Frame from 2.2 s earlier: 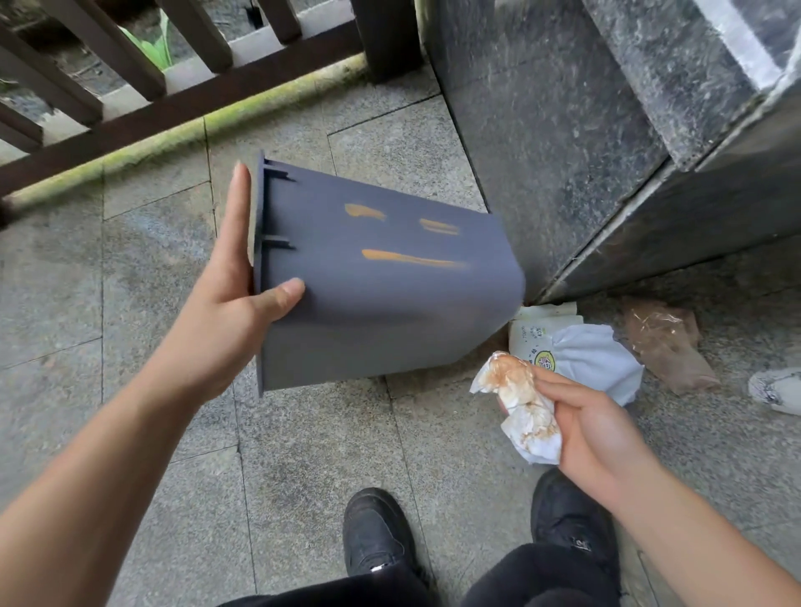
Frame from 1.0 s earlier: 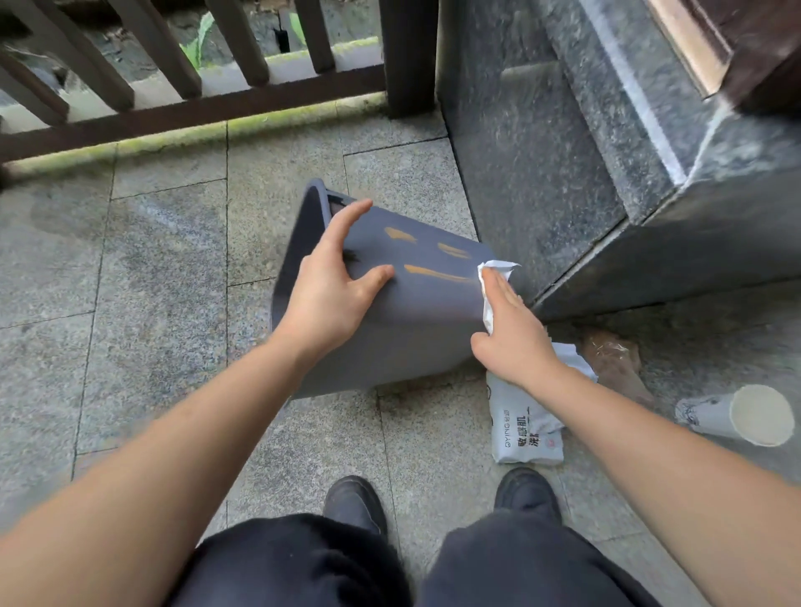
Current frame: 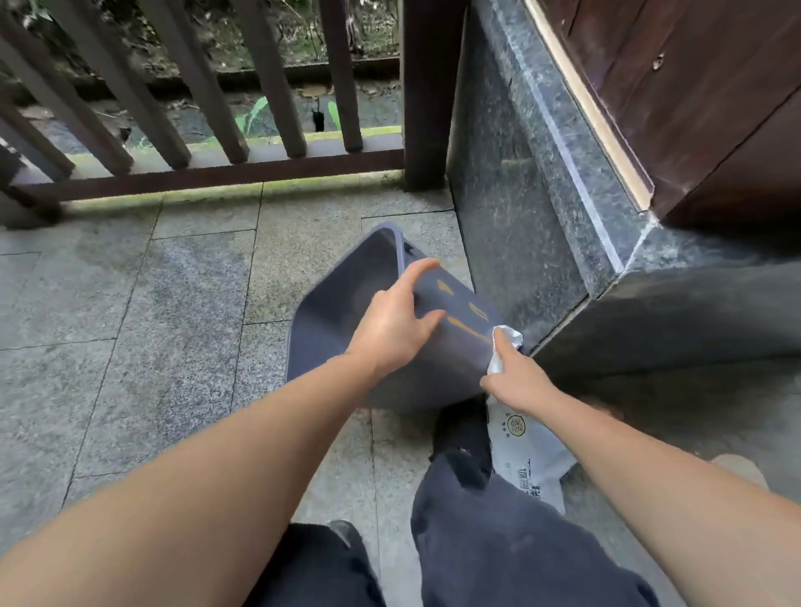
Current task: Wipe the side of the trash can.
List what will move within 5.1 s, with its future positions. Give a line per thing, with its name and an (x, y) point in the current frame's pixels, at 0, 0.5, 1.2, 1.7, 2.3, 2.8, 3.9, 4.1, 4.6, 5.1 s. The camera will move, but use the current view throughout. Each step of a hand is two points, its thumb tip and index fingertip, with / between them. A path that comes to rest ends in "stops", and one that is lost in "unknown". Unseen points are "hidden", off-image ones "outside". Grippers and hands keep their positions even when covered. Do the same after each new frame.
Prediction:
grey plastic trash can: (394, 325) (382, 331) (374, 328) (380, 333) (388, 332) (380, 331) (396, 310) (401, 309) (391, 311) (387, 309)
stained white wet wipe: (503, 344) (470, 315) (347, 306) (452, 310) (430, 317) (437, 332) (442, 310) (491, 323) (429, 292) (385, 316)
left hand: (443, 307)/(439, 259) (347, 278)/(356, 255) (323, 306)/(329, 284) (329, 314)/(325, 282) (320, 268)/(323, 253) (328, 281)/(330, 261) (405, 271)/(416, 221) (405, 269)/(416, 220) (391, 259)/(397, 223) (373, 292)/(372, 239)
right hand: (488, 383)/(492, 353) (442, 355)/(453, 314) (360, 364)/(344, 314) (441, 351)/(452, 302) (428, 363)/(425, 311) (437, 376)/(432, 328) (429, 350)/(438, 308) (476, 348)/(490, 321) (413, 327)/(423, 290) (399, 360)/(394, 321)

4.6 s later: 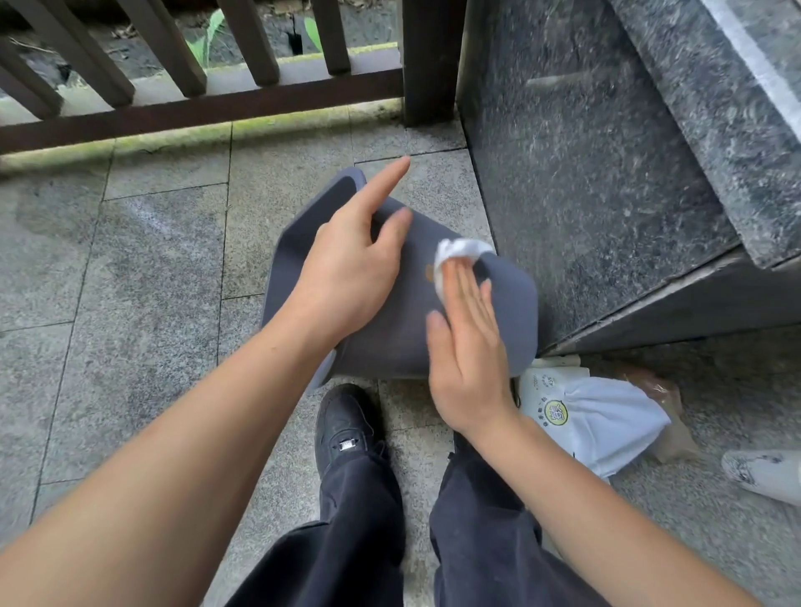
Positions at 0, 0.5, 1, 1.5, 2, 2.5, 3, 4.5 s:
grey plastic trash can: (403, 288) (398, 284) (399, 285) (383, 291) (396, 298) (369, 298) (378, 299) (395, 323)
stained white wet wipe: (456, 258) (394, 293) (369, 220) (450, 268) (337, 284) (330, 271) (352, 252) (466, 313)
left hand: (401, 212)/(407, 155) (377, 262)/(370, 183) (336, 186)/(356, 173) (269, 170)/(322, 153) (243, 198)/(289, 169) (190, 221)/(228, 198) (200, 207)/(253, 187) (352, 261)/(359, 211)
right hand: (435, 310)/(446, 255) (416, 354)/(407, 300) (358, 295)/(366, 235) (448, 295)/(439, 256) (369, 340)/(321, 289) (296, 312)/(276, 271) (314, 285)/(302, 242) (465, 355)/(459, 308)

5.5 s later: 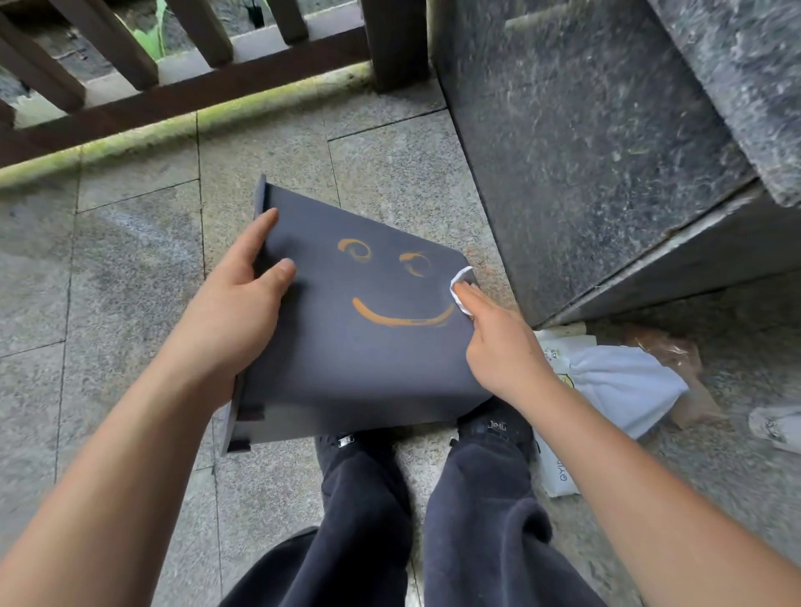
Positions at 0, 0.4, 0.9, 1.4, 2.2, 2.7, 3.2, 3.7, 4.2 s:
grey plastic trash can: (363, 319) (367, 314) (351, 326) (351, 331) (356, 321) (368, 311) (358, 324) (358, 323) (364, 316)
stained white wet wipe: (462, 285) (430, 321) (475, 282) (451, 261) (449, 258) (391, 330) (454, 286) (453, 295) (380, 331)
left hand: (289, 256)/(277, 201) (293, 259)/(300, 208) (259, 278)/(267, 232) (256, 315)/(261, 270) (284, 306)/(279, 247) (285, 271)/(273, 228) (269, 295)/(256, 255) (278, 302)/(262, 256) (271, 286)/(255, 247)
right hand: (492, 330)/(451, 290) (441, 377)/(420, 322) (475, 295)/(472, 274) (449, 298)/(449, 264) (451, 294)/(449, 258) (330, 379)/(332, 317) (427, 318)/(440, 286) (446, 340)/(433, 299) (363, 386)/(335, 329)

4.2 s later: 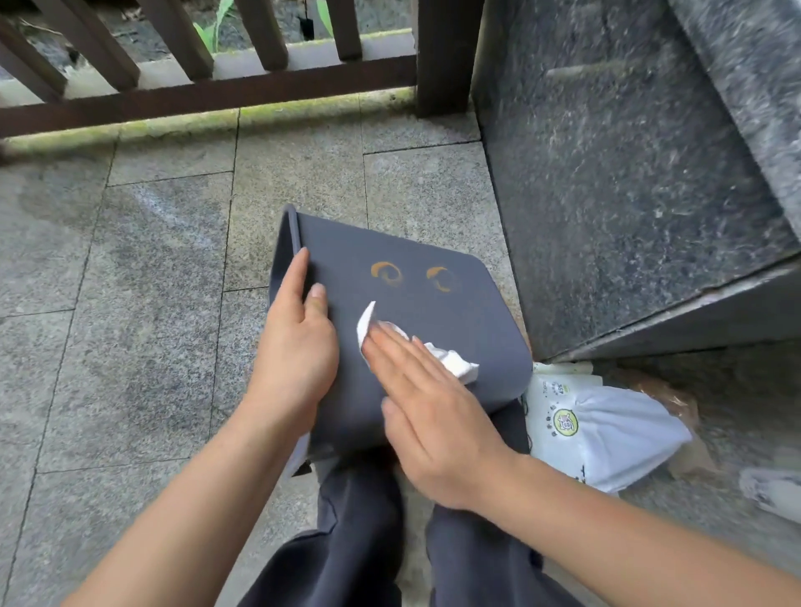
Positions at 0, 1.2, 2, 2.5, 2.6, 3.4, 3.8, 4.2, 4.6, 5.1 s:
grey plastic trash can: (394, 328) (397, 325) (394, 320) (397, 321) (396, 323) (406, 316) (382, 337) (391, 321) (393, 307) (408, 311)
stained white wet wipe: (413, 344) (480, 263) (452, 306) (498, 304) (473, 318) (464, 242) (410, 251) (480, 265) (409, 246) (434, 188)
left hand: (312, 287)/(302, 247) (384, 255)/(357, 199) (365, 260)/(353, 199) (371, 260)/(356, 195) (371, 260)/(359, 196) (384, 210)/(362, 169) (310, 280)/(284, 243) (366, 254)/(326, 206) (389, 210)/(374, 171) (412, 219)/(378, 170)
right hand: (390, 395)/(369, 336) (477, 288)/(472, 267) (435, 328)/(436, 290) (484, 328)/(484, 311) (448, 349)/(456, 311) (439, 277)/(441, 259) (406, 292)/(399, 255) (454, 285)/(467, 271) (408, 296)/(403, 249) (435, 222)/(427, 193)

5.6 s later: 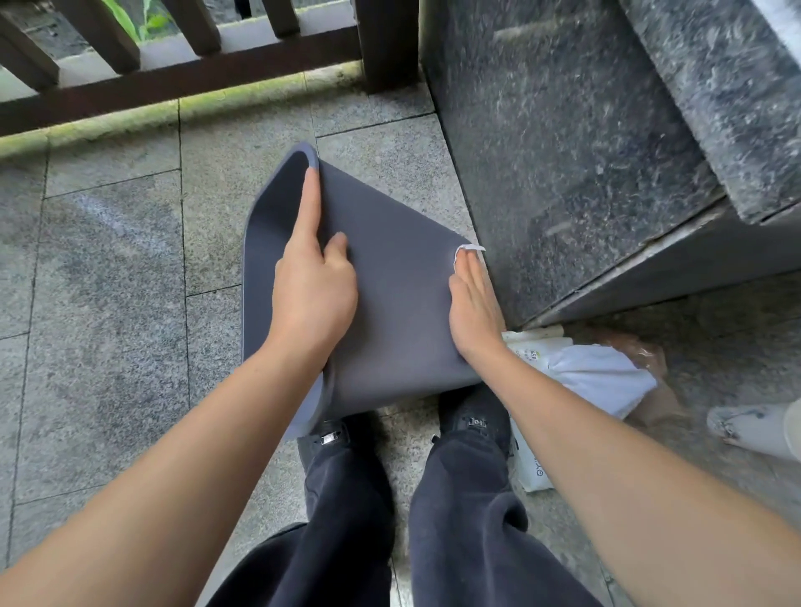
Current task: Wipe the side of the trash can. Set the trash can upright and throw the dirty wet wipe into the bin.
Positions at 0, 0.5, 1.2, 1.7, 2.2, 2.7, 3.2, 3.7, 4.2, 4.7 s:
grey plastic trash can: (365, 298) (363, 312) (379, 286) (385, 287) (373, 290) (362, 283) (363, 273) (362, 254) (334, 95) (382, 133)
stained white wet wipe: (468, 253) (375, 282) (505, 284) (495, 260) (479, 200) (474, 252) (491, 295) (468, 275) (469, 278) (492, 292)
left hand: (332, 238)/(311, 165) (342, 251)/(285, 180) (327, 149)/(319, 71) (301, 248)/(291, 193) (313, 283)/(292, 212) (315, 228)/(283, 144) (334, 208)/(254, 109) (354, 154)/(331, 54) (351, 140)/(447, 53) (397, 178)/(489, 117)
right hand: (461, 278)/(463, 247) (391, 330)/(377, 282) (504, 310)/(479, 294) (493, 303)/(477, 251) (475, 225)/(475, 205) (484, 264)/(463, 238) (491, 290)/(483, 271) (476, 261)/(460, 236) (482, 270)/(464, 243) (500, 287)/(487, 258)

